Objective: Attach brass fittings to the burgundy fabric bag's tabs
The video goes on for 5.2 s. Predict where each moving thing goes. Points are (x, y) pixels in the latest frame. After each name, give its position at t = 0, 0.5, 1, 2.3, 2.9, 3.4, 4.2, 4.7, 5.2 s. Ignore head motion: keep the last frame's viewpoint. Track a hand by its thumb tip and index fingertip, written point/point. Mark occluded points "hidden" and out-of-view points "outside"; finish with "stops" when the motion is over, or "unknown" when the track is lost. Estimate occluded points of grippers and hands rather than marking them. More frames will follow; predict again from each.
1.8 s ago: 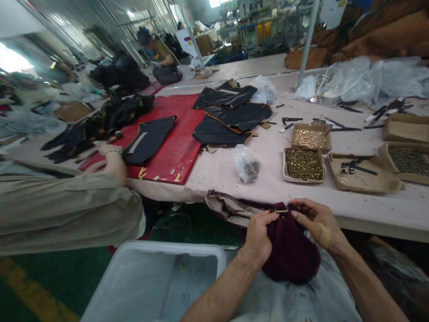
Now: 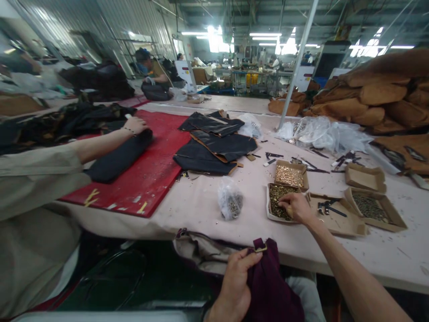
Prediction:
burgundy fabric bag: (263, 282) (265, 299) (272, 314) outside outside (246, 320) (250, 313) (252, 311) (255, 310)
brass rectangular ring: (260, 250) (263, 250) (281, 267) outside outside outside outside outside outside
small brass rivet: hidden (285, 235) hidden hidden hidden hidden hidden outside outside
left hand: (261, 239)/(263, 240) (267, 255)/(267, 255) (286, 277)/(279, 267) outside outside unknown
right hand: (282, 204)/(280, 205) (288, 234)/(286, 236) (291, 240)/(284, 248) outside outside outside outside outside outside

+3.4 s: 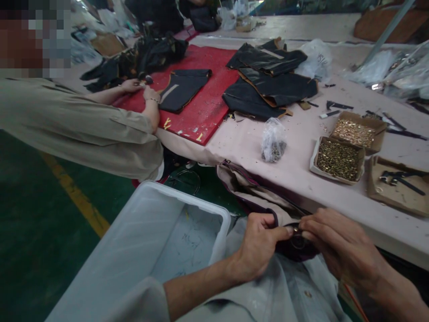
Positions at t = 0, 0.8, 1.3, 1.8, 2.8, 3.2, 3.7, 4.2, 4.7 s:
burgundy fabric bag: (271, 210) (275, 209) (277, 208) (280, 208) (285, 208) (285, 209) (283, 206) (279, 205) (278, 203)
brass rectangular ring: (298, 241) (301, 239) (303, 238) (307, 238) (315, 238) (316, 240) (312, 234) (304, 225) hidden
small brass rivet: hidden hidden (303, 225) (305, 229) (311, 227) (313, 229) (309, 222) (302, 213) hidden
right hand: (309, 235)/(300, 233) (314, 234)/(302, 231) (312, 231)/(307, 230) (321, 233)/(317, 237) (324, 233)/(323, 235) (327, 239)/(322, 240) (312, 228)/(313, 222) (316, 225)/(309, 219) (315, 229)/(304, 218)

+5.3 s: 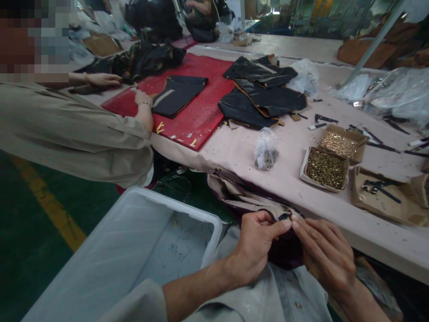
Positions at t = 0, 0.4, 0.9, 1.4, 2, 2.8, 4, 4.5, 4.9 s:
burgundy fabric bag: (268, 211) (279, 231) (281, 235) (281, 236) (283, 237) (282, 238) (279, 237) stops
brass rectangular ring: hidden hidden (299, 211) (293, 209) (298, 215) (296, 218) (292, 219) (292, 218) (288, 217)
left hand: (293, 223)/(281, 229) (290, 227)/(283, 221) (298, 212)/(296, 206) (295, 213)/(290, 207) (297, 222)/(297, 210) (296, 219)/(294, 214) (290, 222)/(290, 215) stops
right hand: (305, 240)/(296, 227) (306, 220)/(300, 212) (304, 217)/(297, 210) (299, 219)/(298, 208) (298, 219)/(299, 212) (295, 221)/(295, 217) (299, 224)/(297, 218) (297, 219)/(298, 215) (297, 219)/(298, 214)

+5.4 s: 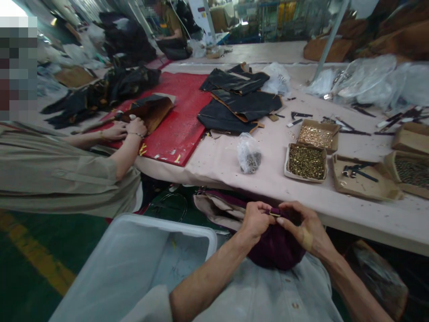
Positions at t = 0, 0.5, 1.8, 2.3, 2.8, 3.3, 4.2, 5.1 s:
burgundy fabric bag: (267, 240) (267, 224) (275, 225) (273, 234) (273, 236) (273, 239) (273, 232) (262, 226)
brass rectangular ring: (275, 216) (270, 197) (279, 194) (277, 201) (277, 202) (280, 203) (286, 204) (276, 186)
left hand: (277, 224)/(274, 214) (275, 209)/(271, 201) (284, 209)/(278, 200) (290, 214)/(281, 205) (292, 214)/(283, 205) (289, 218)/(283, 208) (288, 218)/(286, 209) (275, 196)/(273, 188)
right hand: (281, 219)/(281, 212) (302, 167)/(301, 169) (396, 154)/(395, 161) (297, 217)/(292, 220) (296, 218)/(291, 216) (294, 216)/(295, 222) (294, 217)/(291, 207) (277, 195)/(278, 191)

